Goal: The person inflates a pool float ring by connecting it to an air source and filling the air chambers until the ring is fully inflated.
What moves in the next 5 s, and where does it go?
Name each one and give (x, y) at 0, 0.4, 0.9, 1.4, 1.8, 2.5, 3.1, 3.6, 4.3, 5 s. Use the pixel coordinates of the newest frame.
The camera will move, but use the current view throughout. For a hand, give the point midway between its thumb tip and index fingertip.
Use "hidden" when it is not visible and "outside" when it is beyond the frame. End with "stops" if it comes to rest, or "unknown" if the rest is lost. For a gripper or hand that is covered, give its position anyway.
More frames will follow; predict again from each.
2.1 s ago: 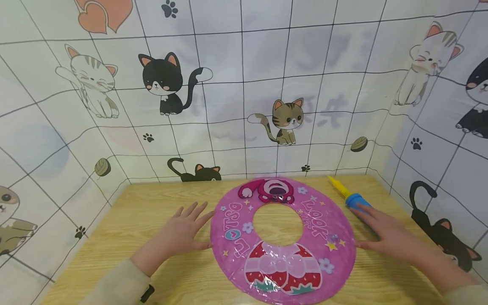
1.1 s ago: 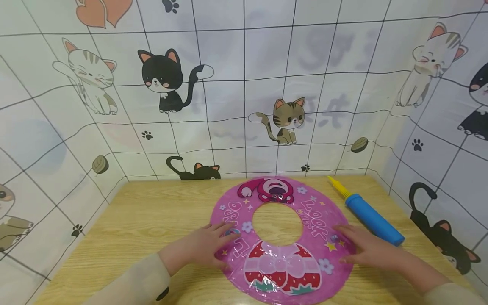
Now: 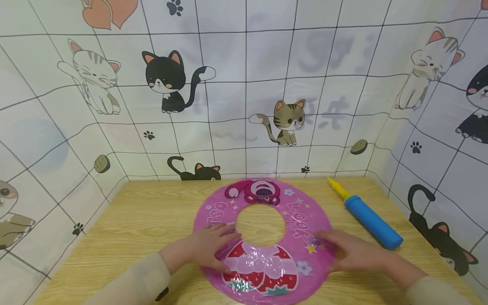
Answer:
pink inflatable swim ring: (264, 238) (250, 239) (232, 239) (216, 240) (210, 240) stops
left hand: (239, 253) (239, 254) (240, 253) (249, 259) (252, 256) (252, 247) (253, 249) unknown
right hand: (322, 251) (310, 253) (291, 256) (274, 261) (268, 262) (263, 255) (262, 252) stops

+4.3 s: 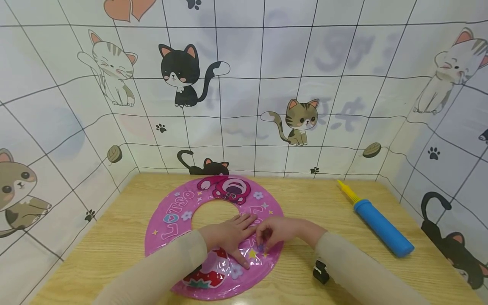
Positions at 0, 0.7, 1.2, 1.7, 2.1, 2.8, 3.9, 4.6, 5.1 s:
right hand: (265, 249) (266, 249) (267, 250) (268, 251) (272, 255) (276, 254) (333, 250) (364, 235) (377, 227)

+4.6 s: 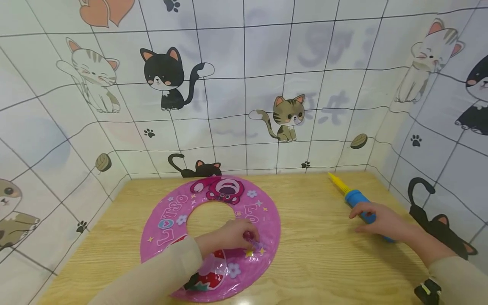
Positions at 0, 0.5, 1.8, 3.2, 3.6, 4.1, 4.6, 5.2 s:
blue hand pump with yellow nozzle: (365, 209) (368, 210) (364, 215) (332, 223) (331, 221) (331, 218) (330, 215) (339, 204)
right hand: (355, 224) (367, 216) (368, 224) (347, 232) (347, 231) (357, 237) (359, 227) (373, 206)

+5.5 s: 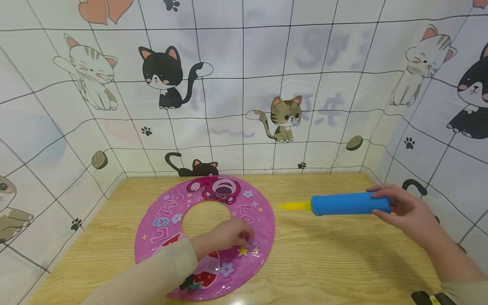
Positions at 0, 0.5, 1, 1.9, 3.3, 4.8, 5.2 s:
blue hand pump with yellow nozzle: (336, 204) (327, 217) (314, 221) (307, 223) (292, 213) (296, 221) (299, 226)
right hand: (375, 205) (371, 215) (354, 216) (342, 218) (319, 193) (324, 206) (332, 217)

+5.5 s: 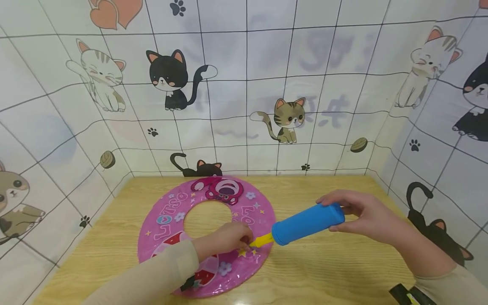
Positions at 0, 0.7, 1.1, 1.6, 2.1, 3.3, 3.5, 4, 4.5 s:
pink inflatable swim ring: (207, 235) (207, 235) (207, 235) (199, 233) (189, 232) (171, 230) stops
blue hand pump with yellow nozzle: (299, 226) (307, 233) (311, 241) (301, 247) (288, 250) (262, 246) (261, 245) (260, 244) (265, 244)
left hand: (254, 250) (253, 249) (252, 250) (243, 248) (232, 245) (231, 245) (237, 246) (245, 244) (245, 243)
right hand: (329, 217) (341, 227) (346, 239) (337, 251) (323, 257) (293, 249) (292, 248) (292, 245) (300, 244)

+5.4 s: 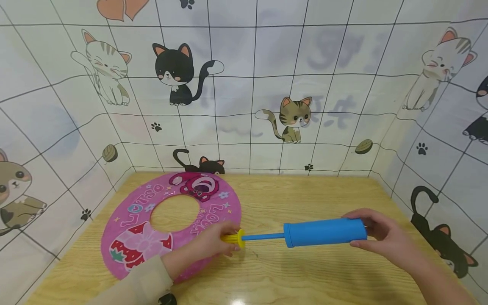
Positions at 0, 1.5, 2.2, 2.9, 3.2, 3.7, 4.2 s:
blue hand pump with yellow nozzle: (305, 235) (275, 234) (295, 233) (303, 237) (285, 236) (275, 238) (298, 237)
right hand: (353, 229) (312, 233) (340, 233) (352, 237) (327, 237) (313, 242) (346, 239)

